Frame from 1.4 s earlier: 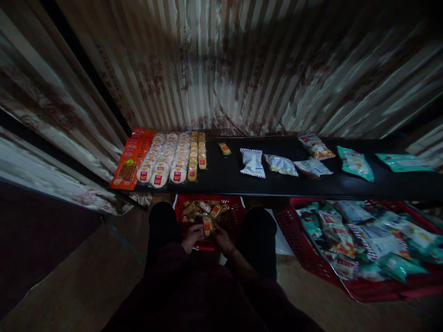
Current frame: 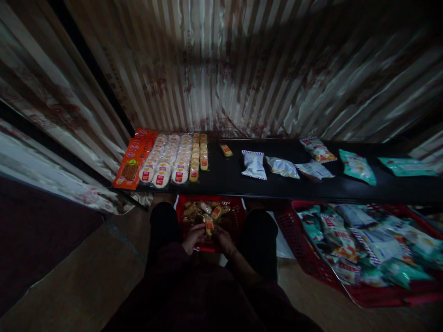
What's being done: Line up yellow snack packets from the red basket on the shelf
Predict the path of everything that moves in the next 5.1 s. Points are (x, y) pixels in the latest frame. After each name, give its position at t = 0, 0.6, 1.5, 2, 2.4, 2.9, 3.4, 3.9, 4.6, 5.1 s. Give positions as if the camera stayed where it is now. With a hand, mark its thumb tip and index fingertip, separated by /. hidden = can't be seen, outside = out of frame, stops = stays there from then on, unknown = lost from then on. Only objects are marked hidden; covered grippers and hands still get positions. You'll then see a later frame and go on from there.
yellow snack packet: (208, 226) (212, 219) (215, 204) (215, 188) (211, 179) (208, 172) (207, 168) (206, 165) stops
left hand: (205, 231)/(206, 226) (207, 224)/(208, 219) (210, 210)/(211, 205) (210, 200)/(212, 194) (207, 193)/(209, 185) (207, 189)/(209, 180) (207, 186)/(210, 179) (207, 184)/(208, 176) stops
right hand: (210, 230)/(209, 228) (213, 224)/(213, 218) (216, 210)/(216, 205) (216, 193)/(218, 191) (213, 185)/(214, 183) (210, 178)/(211, 178) (210, 173)/(211, 173) (209, 170)/(209, 170) stops

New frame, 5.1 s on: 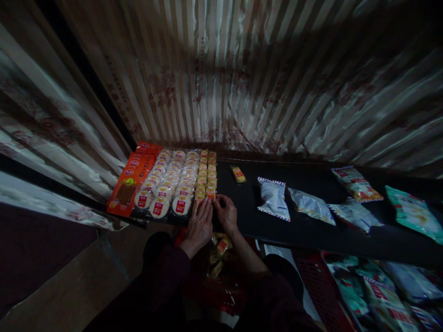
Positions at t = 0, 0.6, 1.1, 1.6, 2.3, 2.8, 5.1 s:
left hand: (210, 221)/(214, 205) (210, 219)/(214, 205) (211, 217)/(215, 206) (211, 216)/(215, 204) (212, 216)/(216, 201) (210, 215)/(215, 201) (201, 259)/(207, 262)
right hand: (215, 198)/(215, 197) (219, 192)/(215, 186) (221, 184)/(219, 179) (223, 179)/(221, 175) (222, 166)/(219, 165) (224, 160)/(219, 160) (229, 253)/(228, 243)

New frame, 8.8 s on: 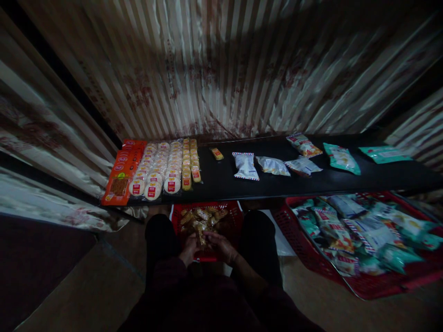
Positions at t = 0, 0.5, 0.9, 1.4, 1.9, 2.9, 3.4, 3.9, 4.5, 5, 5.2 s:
yellow snack packet: (201, 237) (199, 238) (201, 237) (203, 234) (206, 231) (212, 233) (210, 232) (211, 230) (208, 220) (207, 209) (207, 208)

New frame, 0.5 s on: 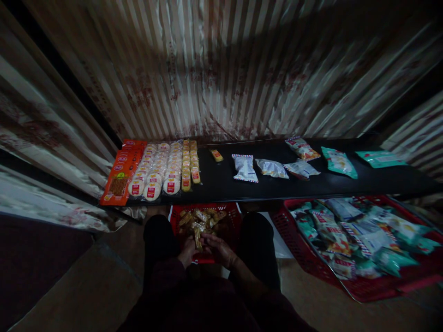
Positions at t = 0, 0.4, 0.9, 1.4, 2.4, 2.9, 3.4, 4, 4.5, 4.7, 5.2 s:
yellow snack packet: (198, 239) (200, 238) (202, 235) (205, 232) (211, 234) (209, 233) (210, 231) (208, 221) (207, 210) (206, 209) (204, 197)

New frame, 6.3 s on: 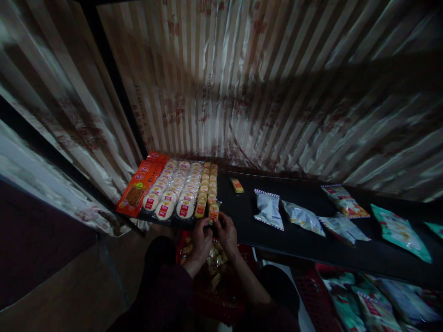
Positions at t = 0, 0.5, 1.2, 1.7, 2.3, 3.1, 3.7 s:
yellow snack packet: (214, 213) (213, 211) (212, 210) (212, 210) (211, 204) stops
left hand: (208, 233)/(211, 221) (206, 230)/(212, 218) (205, 231)/(213, 219) (206, 229)/(213, 217) (205, 228)/(211, 219) (211, 224)/(215, 212) (211, 224)/(216, 214)
right hand: (216, 219)/(217, 213) (215, 216)/(216, 210) (215, 214)/(215, 209) (218, 212)/(216, 208) (219, 201)/(220, 196) (219, 196)/(219, 191) (220, 191)/(218, 187)

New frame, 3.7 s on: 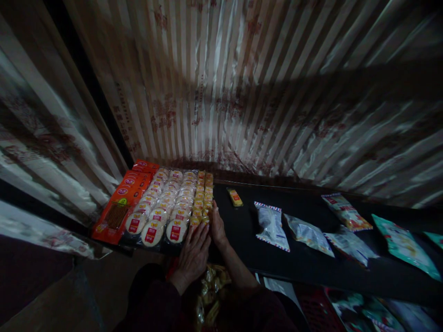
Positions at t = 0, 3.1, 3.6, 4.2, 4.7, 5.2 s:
yellow snack packet: (206, 218) (206, 232) stops
yellow snack packet: hidden hidden hidden outside (207, 326) outside

